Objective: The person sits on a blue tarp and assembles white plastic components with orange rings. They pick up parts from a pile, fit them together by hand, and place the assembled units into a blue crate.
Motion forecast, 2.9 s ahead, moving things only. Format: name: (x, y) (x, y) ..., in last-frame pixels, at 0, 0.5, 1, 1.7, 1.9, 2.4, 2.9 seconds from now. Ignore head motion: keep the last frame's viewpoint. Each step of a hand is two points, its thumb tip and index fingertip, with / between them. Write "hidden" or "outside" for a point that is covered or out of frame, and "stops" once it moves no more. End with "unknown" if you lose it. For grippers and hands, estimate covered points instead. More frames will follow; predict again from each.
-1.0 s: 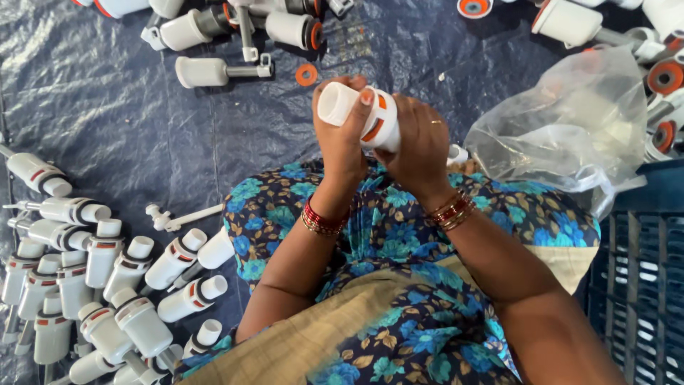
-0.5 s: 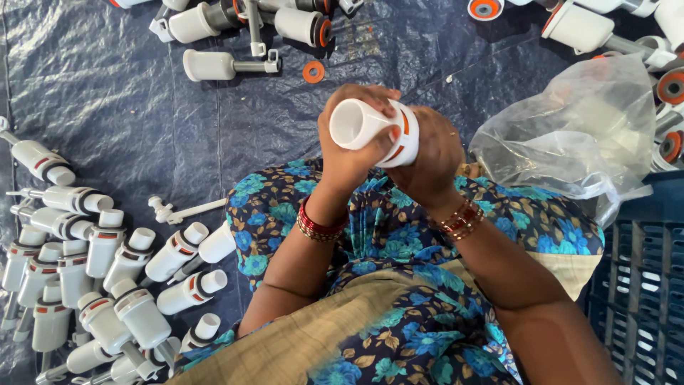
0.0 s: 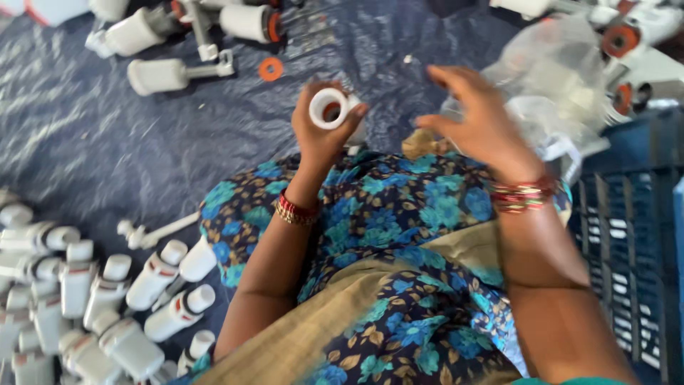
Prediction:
white plastic flush valve: (337, 113) (350, 121) (347, 121) (361, 114) (365, 114) (352, 109) (356, 104)
black rubber washer ring: hidden hidden hidden (653, 147) (476, 99) (350, 104) (356, 104)
left hand: (365, 109)/(342, 91) (368, 129)/(347, 99) (365, 126)/(341, 99) (378, 122)/(358, 94) (374, 127)/(358, 94) (340, 108)/(337, 84) (342, 110)/(343, 84)
right hand: (424, 130)/(437, 77) (522, 168)/(514, 154) (490, 128)/(487, 109) (624, 171)/(626, 167) (493, 127)/(500, 86) (366, 114)/(355, 87) (359, 115)/(358, 83)

